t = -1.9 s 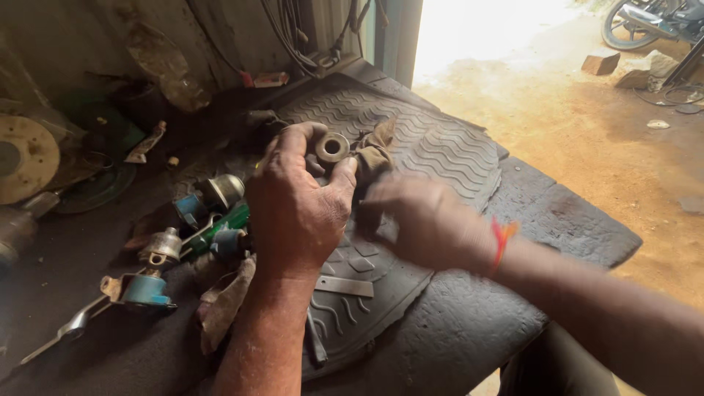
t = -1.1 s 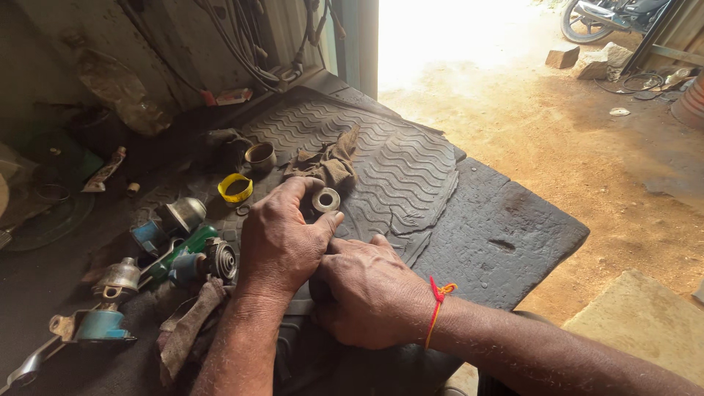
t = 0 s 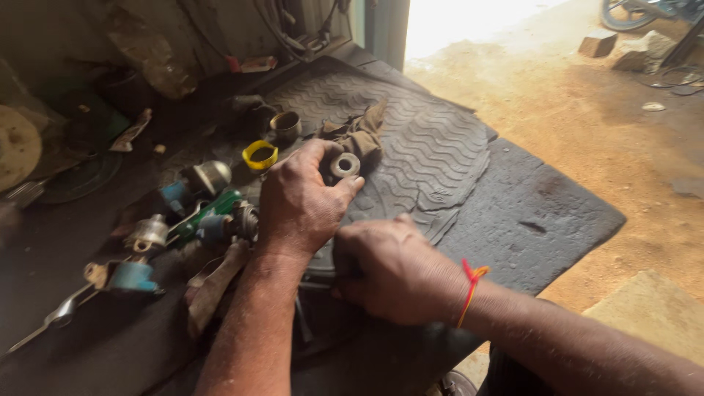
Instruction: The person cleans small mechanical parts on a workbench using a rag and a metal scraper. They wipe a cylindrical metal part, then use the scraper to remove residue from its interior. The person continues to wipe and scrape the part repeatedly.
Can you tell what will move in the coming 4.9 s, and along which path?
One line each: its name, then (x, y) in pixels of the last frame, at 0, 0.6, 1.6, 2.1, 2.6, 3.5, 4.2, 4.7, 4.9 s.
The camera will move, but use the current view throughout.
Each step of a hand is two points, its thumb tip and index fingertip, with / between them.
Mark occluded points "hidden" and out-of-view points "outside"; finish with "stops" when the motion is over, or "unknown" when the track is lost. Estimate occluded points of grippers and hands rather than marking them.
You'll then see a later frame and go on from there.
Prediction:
cylindrical metal part: (344, 166) (430, 200) (433, 202) (433, 202) (430, 197) stops
flat metal scraper blade: (321, 279) (550, 179) (500, 176) (490, 168) (466, 186) (462, 184) (461, 192) (464, 181) (464, 187)
pinkish-grey rag: (215, 288) (215, 288) (226, 290) (214, 271) stops
thin metal rod tool: (301, 321) (301, 321) (279, 276) (253, 283) stops
left hand: (360, 179)/(339, 156) (443, 218)/(426, 188) (317, 318)/(297, 295) (437, 219)/(425, 182) (441, 204)/(422, 188) (440, 200)/(422, 190) (444, 204)/(420, 187) stops
right hand: (335, 296)/(350, 273) (519, 188)/(503, 173) (484, 180)/(477, 176) (484, 175)/(468, 162) (461, 194)/(461, 188) (459, 193)/(459, 186) (458, 199)/(456, 197) (467, 192)/(458, 183) (464, 198)/(459, 191)

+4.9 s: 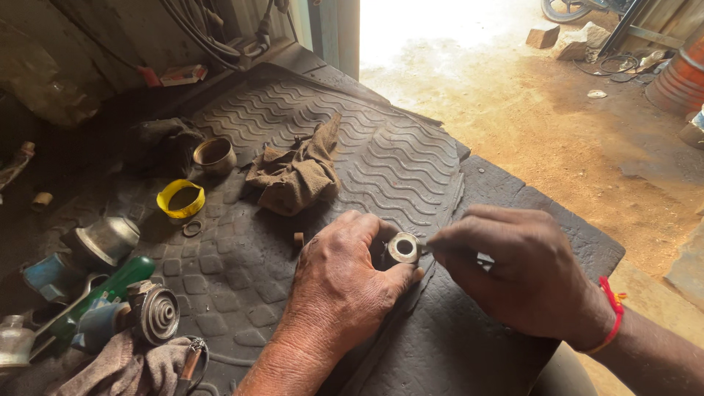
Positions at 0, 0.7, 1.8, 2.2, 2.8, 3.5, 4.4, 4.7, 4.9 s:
flat metal scraper blade: (442, 249) (440, 247) (441, 231) (440, 238) (442, 244) (443, 234) (438, 237) stops
right hand: (442, 254)/(435, 246) (439, 251)/(433, 241) (440, 234)/(426, 218) (439, 241)/(424, 226) (440, 245)/(424, 235) (440, 237)/(427, 228) (435, 238)/(422, 230) (431, 242)/(419, 230) (433, 243)/(424, 233)

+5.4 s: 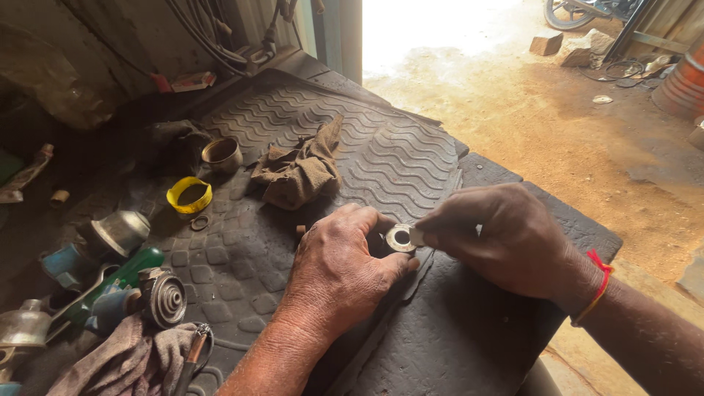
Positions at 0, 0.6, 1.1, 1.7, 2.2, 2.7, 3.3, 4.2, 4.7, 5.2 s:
flat metal scraper blade: (433, 235) (433, 242) (431, 240) (427, 230) (427, 231) (428, 239) (431, 216) (425, 235) (421, 241) (425, 237)
left hand: (410, 261)/(384, 244) (415, 259)/(389, 238) (414, 258)/(384, 241) (405, 261)/(394, 228) (411, 254)/(383, 237) (413, 250)/(380, 241) (406, 259)/(390, 225) (407, 258)/(377, 242) (407, 251)/(373, 243) (411, 250)/(378, 238)
right hand: (431, 240)/(417, 227) (431, 249)/(417, 232) (424, 243)/(416, 235) (426, 241)/(419, 230) (423, 237)/(414, 225) (422, 244)/(414, 233) (434, 225)/(420, 205) (427, 241)/(412, 229) stops

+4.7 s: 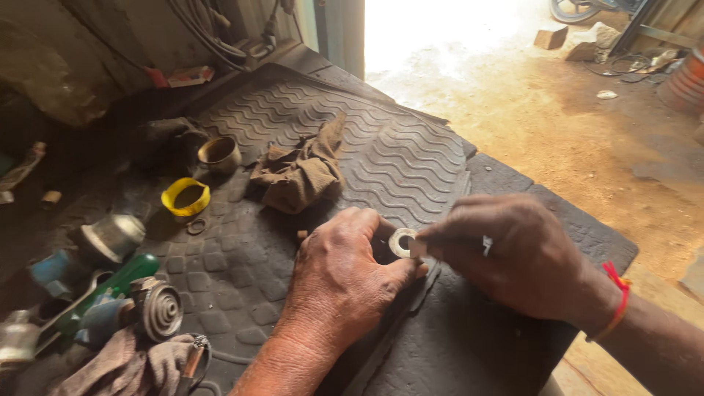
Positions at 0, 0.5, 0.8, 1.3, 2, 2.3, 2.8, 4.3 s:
flat metal scraper blade: (433, 247) (438, 243) (441, 235) (440, 245) (436, 239) (439, 248) stops
left hand: (419, 257)/(383, 248) (423, 257)/(388, 243) (423, 270)/(404, 218) (414, 264)/(392, 242) (411, 265)/(390, 243) (412, 260)/(386, 247) (413, 267)/(388, 244) (423, 272)/(398, 219)
right hand: (437, 252)/(420, 240) (437, 247)/(421, 237) (443, 239)/(432, 225) (445, 253)/(427, 234) (437, 240)/(424, 230) (444, 252)/(429, 241) stops

